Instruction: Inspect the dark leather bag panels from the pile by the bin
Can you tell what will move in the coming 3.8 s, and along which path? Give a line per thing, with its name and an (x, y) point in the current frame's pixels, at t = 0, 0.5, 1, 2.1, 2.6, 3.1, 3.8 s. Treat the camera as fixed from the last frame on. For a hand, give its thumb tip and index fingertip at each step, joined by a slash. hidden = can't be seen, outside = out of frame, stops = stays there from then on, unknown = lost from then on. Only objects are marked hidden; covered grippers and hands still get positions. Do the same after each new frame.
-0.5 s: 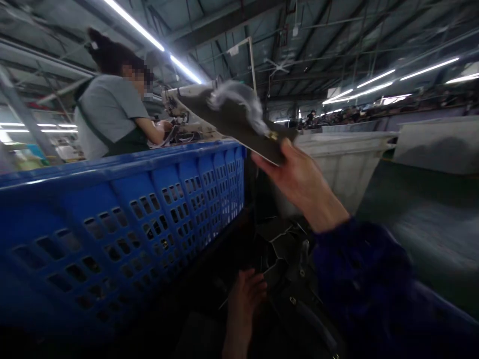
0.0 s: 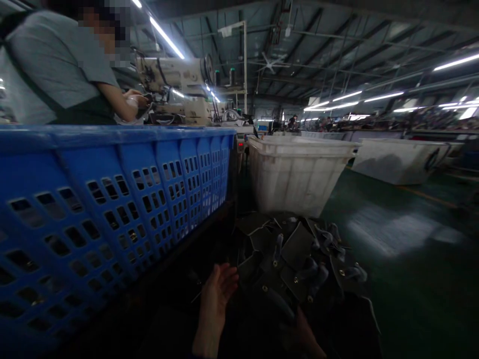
dark leather bag panel with wrapped handle: (289, 312) (286, 308) (283, 305) (274, 278) hidden hidden hidden
left hand: (221, 263)/(228, 264) (239, 264)/(248, 266) (257, 273)/(256, 265) (219, 267)/(232, 257) (200, 267)/(220, 257) (195, 267)/(213, 260) (228, 263)/(243, 262)

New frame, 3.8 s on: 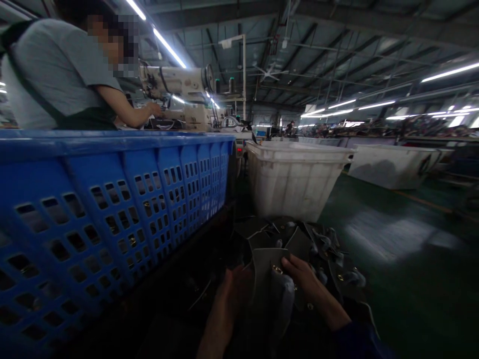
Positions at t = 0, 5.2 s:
dark leather bag panel with wrapped handle: (275, 297) (268, 281)
left hand: (227, 268)/(242, 268) (233, 295)/(229, 279)
right hand: (283, 260)/(274, 263) (308, 279)/(303, 263)

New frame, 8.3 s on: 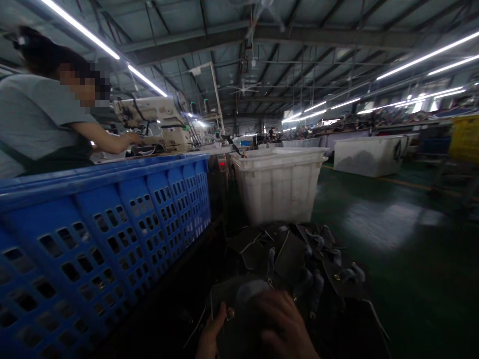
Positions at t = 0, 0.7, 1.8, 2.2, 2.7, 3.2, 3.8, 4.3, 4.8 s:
dark leather bag panel with wrapped handle: (245, 304) (269, 297) (264, 294) (257, 294) (277, 317) (254, 353) (251, 358) outside outside
left hand: (226, 302)/(228, 300) (234, 314)/(239, 315) (226, 313)/(233, 309) (246, 320)/(263, 315) (232, 309)/(233, 282) (223, 304)/(221, 299) (218, 305)/(217, 304) outside/(235, 310) outside
right hand: (260, 332)/(256, 302) (308, 299)/(310, 304) (298, 284)/(296, 271) (291, 275)/(277, 277) (290, 287)/(285, 275) (278, 321)/(267, 319) (280, 308)/(270, 319) (289, 324)/(289, 338) outside

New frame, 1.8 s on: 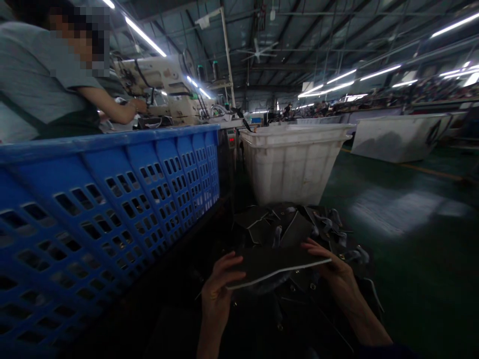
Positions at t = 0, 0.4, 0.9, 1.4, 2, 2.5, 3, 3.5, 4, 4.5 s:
dark leather bag panel with wrapped handle: (275, 265) (268, 264) (288, 286) (266, 314) (265, 319) (290, 339) outside outside outside (275, 337)
left hand: (238, 278)/(245, 276) (256, 286)/(275, 284) (245, 275)/(244, 252) (235, 270)/(232, 266) (232, 271)/(230, 270) (263, 324)/(249, 277) (251, 335)/(255, 340) (243, 342)/(252, 347) (245, 333)/(247, 343) (211, 307)/(208, 318)
right hand: (311, 259)/(309, 247) (303, 251)/(288, 252) (304, 262)/(297, 250) (295, 291)/(281, 288) (298, 279)/(284, 288) (304, 294)/(303, 306) (305, 333)/(305, 345) (298, 345)/(284, 352) (296, 333)/(291, 327) (322, 303)/(311, 277)

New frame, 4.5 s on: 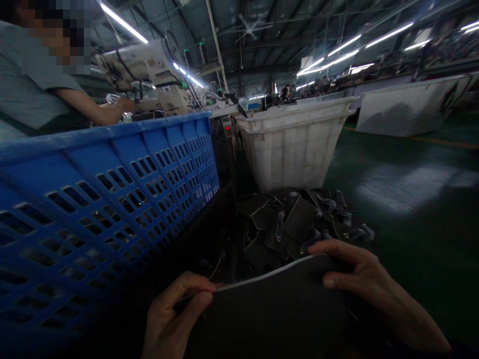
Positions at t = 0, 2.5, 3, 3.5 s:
dark leather bag panel with wrapped handle: (273, 311) (280, 277) (292, 244) (277, 255)
left hand: (210, 288)/(209, 298) (257, 266)/(257, 267) (261, 266)/(255, 245) (241, 256)/(241, 249)
right hand: (320, 277)/(310, 255) (304, 263)/(301, 264) (331, 242)/(325, 237) (319, 252)/(318, 252)

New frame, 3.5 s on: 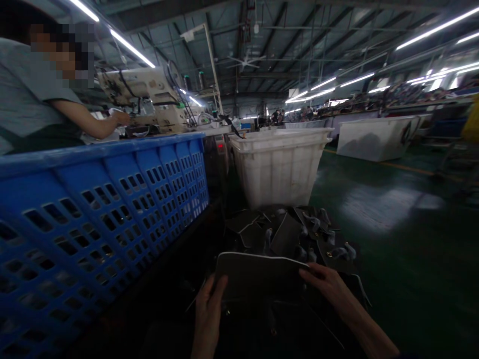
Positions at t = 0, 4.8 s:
left hand: (224, 277)/(225, 269) (159, 283)/(175, 278)
right hand: (299, 272)/(299, 272) (247, 263)/(243, 261)

